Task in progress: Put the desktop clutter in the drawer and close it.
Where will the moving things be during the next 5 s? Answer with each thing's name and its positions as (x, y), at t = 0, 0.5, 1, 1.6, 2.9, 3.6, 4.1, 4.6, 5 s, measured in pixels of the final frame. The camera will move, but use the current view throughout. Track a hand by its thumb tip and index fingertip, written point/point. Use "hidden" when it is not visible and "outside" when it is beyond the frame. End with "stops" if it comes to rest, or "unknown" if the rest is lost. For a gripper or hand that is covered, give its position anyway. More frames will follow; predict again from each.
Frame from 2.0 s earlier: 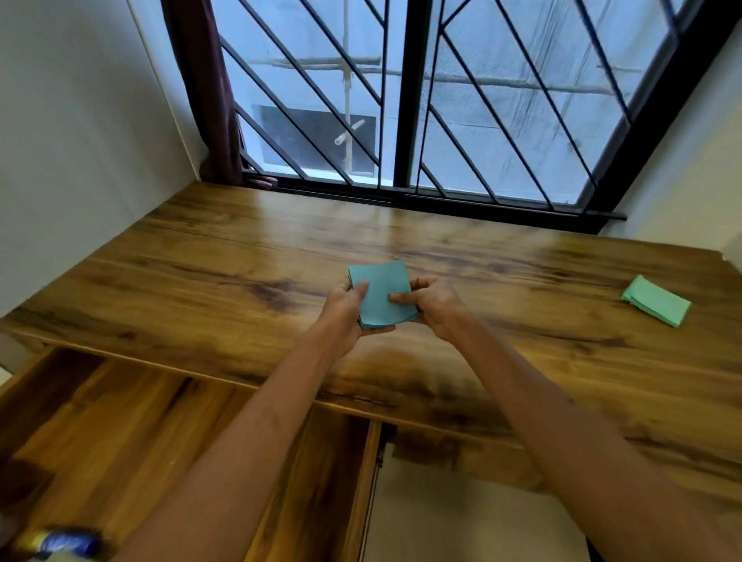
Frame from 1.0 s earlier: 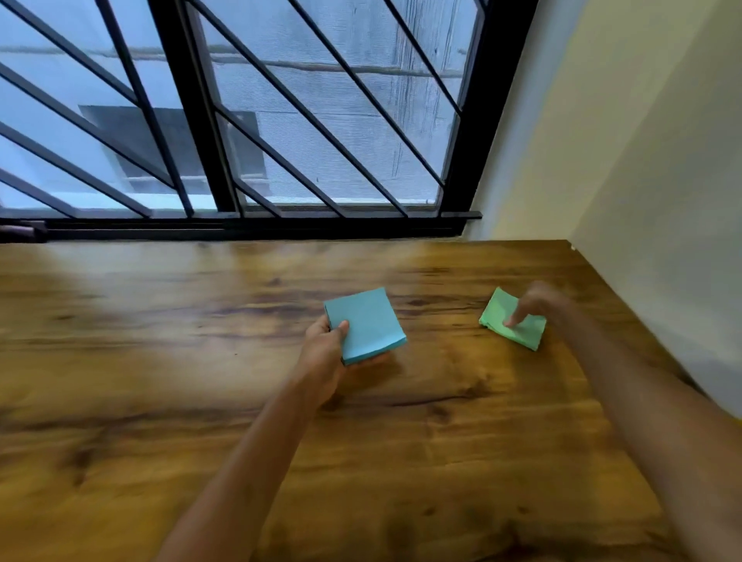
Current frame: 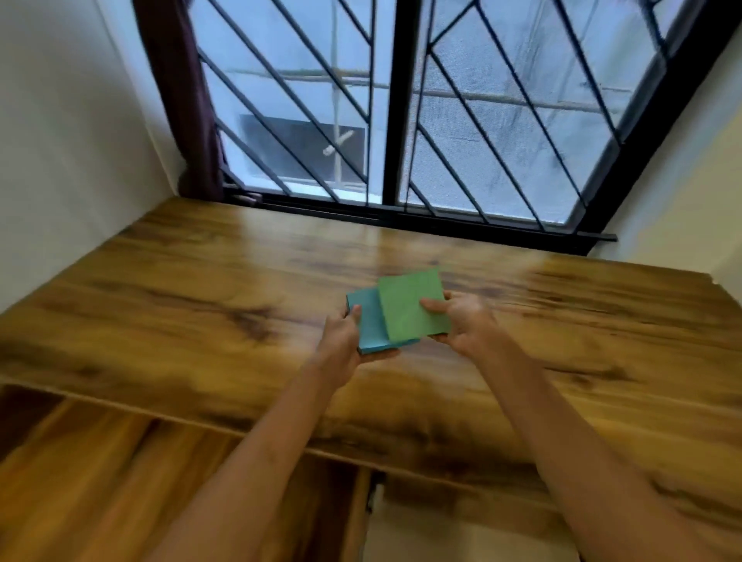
green sticky note pad: (412, 305) (178, 360) outside outside outside outside outside outside hidden
wooden desk drawer: (151, 492) (151, 492) (151, 492) (151, 492) (151, 492) outside outside (156, 485) (175, 447)
left hand: (361, 307)/(371, 300) (184, 329)/(210, 335) (27, 426)/(44, 415) outside outside/(73, 540) outside outside/(69, 543) (133, 515)/(141, 419) (169, 439)/(196, 386)
right hand: (417, 307)/(422, 299) (209, 347)/(238, 333) (92, 422)/(100, 420) (12, 514)/(18, 509) (86, 531)/(86, 521) outside outside/(101, 557) (162, 524)/(194, 429) (214, 479)/(240, 412)

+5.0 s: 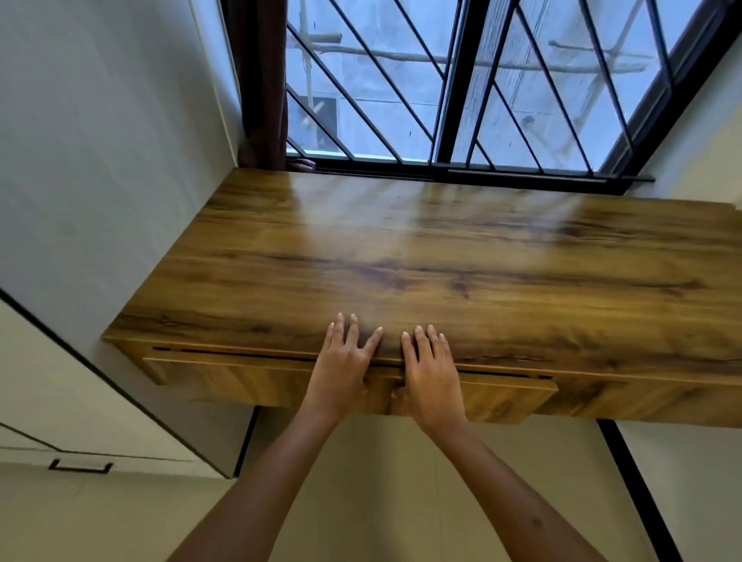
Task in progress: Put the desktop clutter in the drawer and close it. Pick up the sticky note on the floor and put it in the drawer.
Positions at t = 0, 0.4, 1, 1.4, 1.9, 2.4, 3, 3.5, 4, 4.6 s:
left hand: (360, 373)/(377, 325) (354, 374)/(365, 337) (409, 362)/(382, 322) (453, 368)/(418, 330) (400, 424)/(376, 381) outside/(250, 557) outside outside outside outside
right hand: (404, 402)/(413, 344) (410, 376)/(413, 341) (407, 373)/(414, 339) (472, 399)/(492, 359) (399, 426)/(406, 383) outside/(324, 510) outside outside outside outside

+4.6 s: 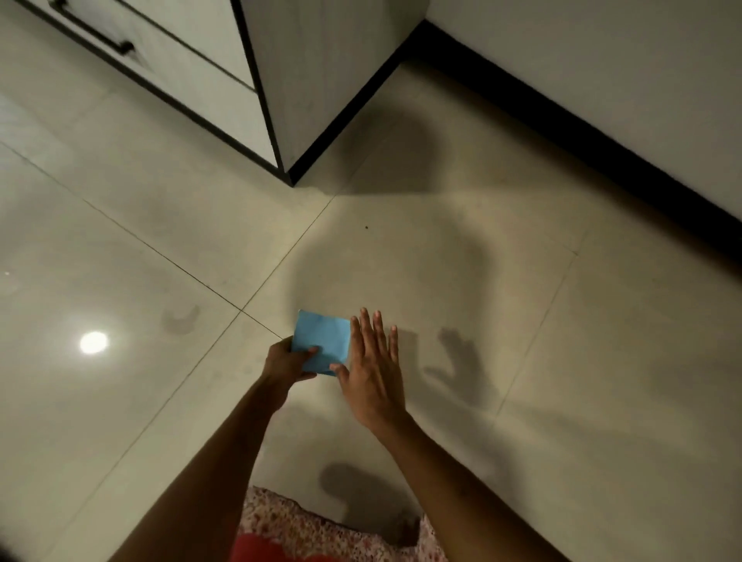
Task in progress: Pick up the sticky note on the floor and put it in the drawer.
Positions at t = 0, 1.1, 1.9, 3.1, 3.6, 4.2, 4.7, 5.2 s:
light blue sticky note pad: (322, 342) outside outside outside hidden hidden hidden hidden
left hand: (318, 351)/(309, 344) outside outside outside outside outside outside outside
right hand: (334, 370)/(358, 320) outside outside outside outside outside outside outside

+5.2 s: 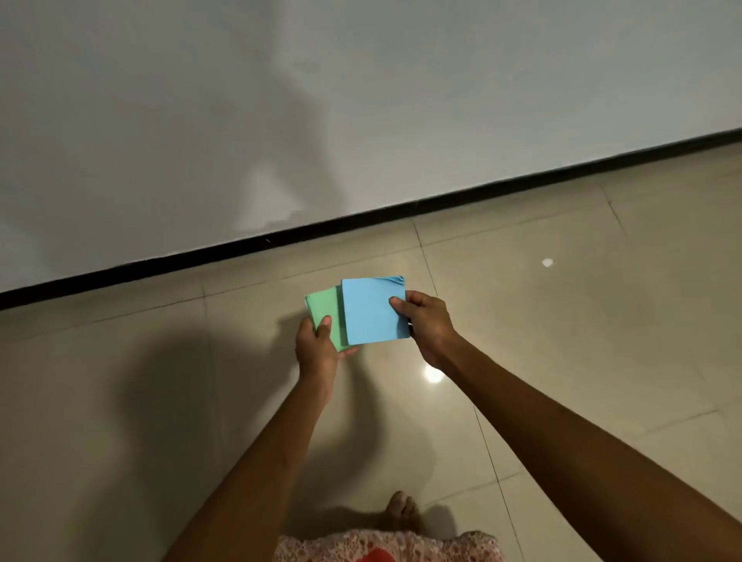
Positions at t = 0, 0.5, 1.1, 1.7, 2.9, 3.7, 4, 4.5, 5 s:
green sticky note pad: (328, 315) (177, 286) outside hidden hidden hidden hidden hidden hidden
light blue sticky note pad: (374, 309) (234, 292) outside hidden hidden hidden hidden hidden hidden
left hand: (325, 321)/(327, 314) (185, 300)/(202, 290) outside unknown
right hand: (391, 301)/(388, 299) (268, 255)/(274, 248) outside unknown

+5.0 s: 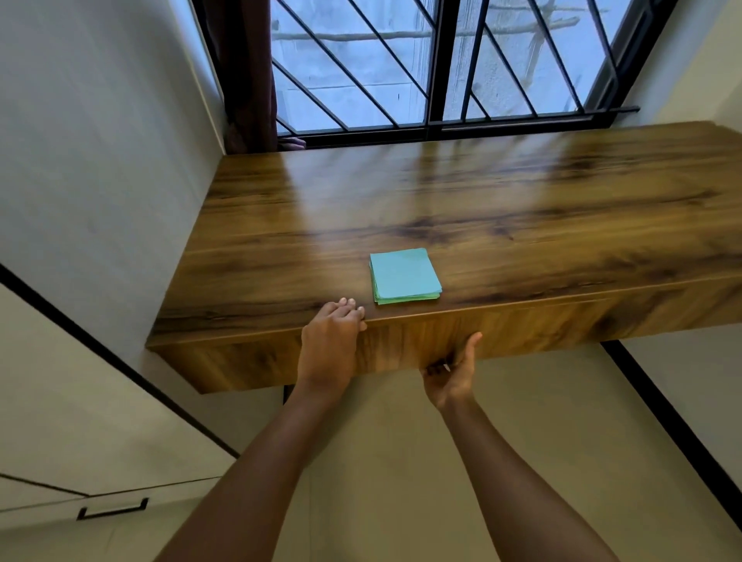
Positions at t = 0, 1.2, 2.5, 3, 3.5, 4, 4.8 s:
wooden desk drawer: (388, 344) (427, 396) (458, 455) stops
green sticky note pad: (407, 299) (407, 299) (407, 299) (409, 300) (403, 306) (384, 331) hidden
light blue sticky note pad: (405, 275) (405, 275) (405, 275) (406, 275) (399, 279) (377, 297) (295, 446)
left hand: (354, 337)/(358, 316) (382, 459)/(380, 429) (382, 484)/(384, 470) (385, 284)/(366, 269) (374, 285)/(355, 278) (349, 305)/(338, 301) (274, 450)/(265, 430)
right hand: (473, 328)/(448, 336) (498, 448)/(481, 418) (504, 539)/(502, 523) (429, 267)/(449, 268) (417, 279)/(432, 275) (402, 293)/(405, 289) (321, 430)/(327, 426)

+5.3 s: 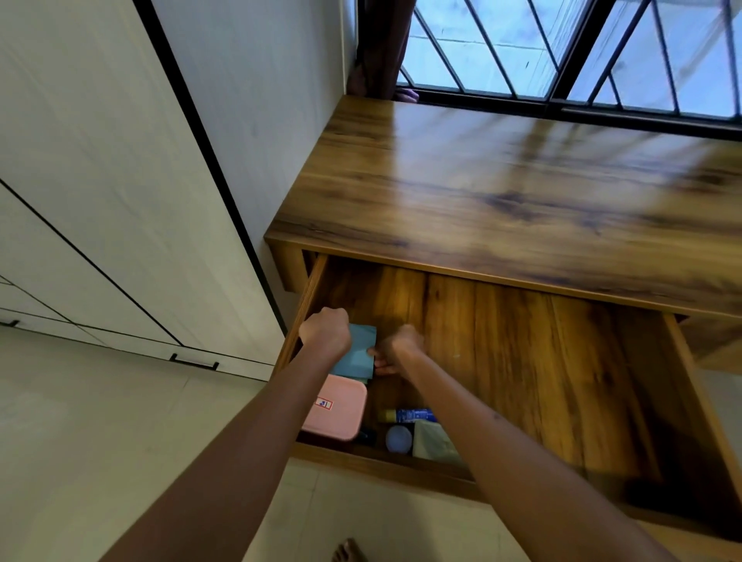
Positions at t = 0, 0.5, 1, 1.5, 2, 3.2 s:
wooden desk drawer: (493, 394) (493, 394) (493, 394) (473, 406) (474, 367) (443, 299)
light blue sticky note pad: (354, 351) (350, 345) (348, 369) (348, 369) (348, 369) hidden
left hand: (334, 333)/(336, 324) (379, 350)/(368, 323) (468, 450)/(453, 402) (440, 484)/(458, 412) (442, 403)/(468, 320) (458, 250)/(446, 243)
right hand: (371, 350)/(379, 349) (405, 349)/(406, 351) (486, 434)/(488, 427) (522, 515)/(533, 420) (510, 438)/(542, 342) (520, 300)/(518, 264)

